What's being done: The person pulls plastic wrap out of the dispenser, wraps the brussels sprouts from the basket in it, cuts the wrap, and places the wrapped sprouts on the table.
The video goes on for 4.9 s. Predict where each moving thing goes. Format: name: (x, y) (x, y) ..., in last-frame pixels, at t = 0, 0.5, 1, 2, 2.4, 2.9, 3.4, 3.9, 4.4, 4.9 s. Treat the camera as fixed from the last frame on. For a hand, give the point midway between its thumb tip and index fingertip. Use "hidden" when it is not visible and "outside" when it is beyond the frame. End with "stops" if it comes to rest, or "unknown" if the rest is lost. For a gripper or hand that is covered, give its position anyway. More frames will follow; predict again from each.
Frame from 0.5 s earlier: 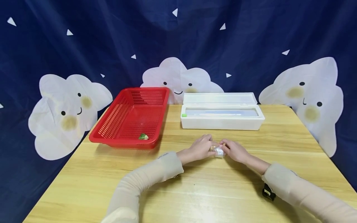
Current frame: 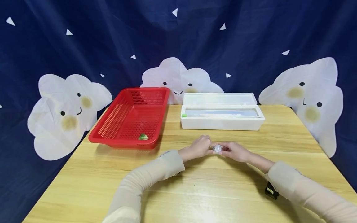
plastic-wrapped brussels sprout: (218, 149) (217, 149) (217, 150) (217, 152) (217, 151) (218, 149) (217, 150) (221, 149) (221, 146) (234, 140)
right hand: (218, 149) (217, 150) (218, 148) (218, 150) (218, 152) (217, 151) (218, 152) (218, 149) (222, 147) (235, 141)

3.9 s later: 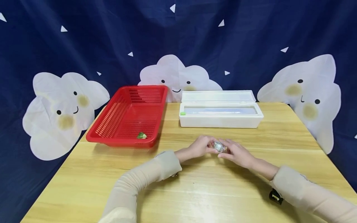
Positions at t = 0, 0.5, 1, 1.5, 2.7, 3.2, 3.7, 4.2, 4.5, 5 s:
plastic-wrapped brussels sprout: (220, 147) (220, 145) (233, 138) (260, 133) (275, 133) (275, 133) (275, 133) (275, 133) (275, 133) hidden
left hand: (218, 149) (220, 147) (214, 145) (193, 150) (184, 131) (190, 108) (190, 106) (190, 112) stops
right hand: (217, 147) (221, 145) (234, 139) (260, 134) (279, 132) (269, 109) (252, 111) (251, 112) (251, 110) (251, 105)

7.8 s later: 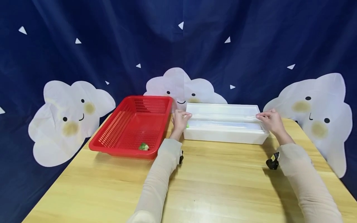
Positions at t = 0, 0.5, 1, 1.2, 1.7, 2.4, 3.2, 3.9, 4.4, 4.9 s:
sheet of clear plastic wrap: (224, 120) (225, 117) (226, 115) (227, 115) (227, 114) (227, 112) (229, 109) (230, 107) (231, 105) (232, 103)
left hand: (191, 114) (190, 108) (190, 105) (190, 104) (190, 102) (191, 98) (191, 94) (191, 89) (190, 85) (191, 81)
right hand: (258, 116) (261, 113) (263, 109) (264, 108) (266, 105) (269, 102) (272, 98) (274, 92) (277, 87) (283, 83)

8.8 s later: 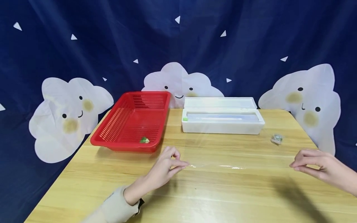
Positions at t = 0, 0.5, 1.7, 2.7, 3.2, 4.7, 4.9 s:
sheet of clear plastic wrap: (231, 144) (228, 151) (226, 154) stops
left hand: (186, 167) (186, 177) (185, 188) (181, 189) (173, 186) (149, 139) (148, 141)
right hand: (296, 171) (281, 184) (271, 186) (265, 175) stops

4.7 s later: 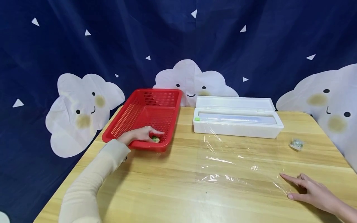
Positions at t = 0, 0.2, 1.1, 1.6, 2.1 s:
green brussels sprout: (156, 140) (156, 140) (155, 138) (155, 124) hidden
left hand: (159, 139) (158, 140) (157, 140) (157, 124) unknown

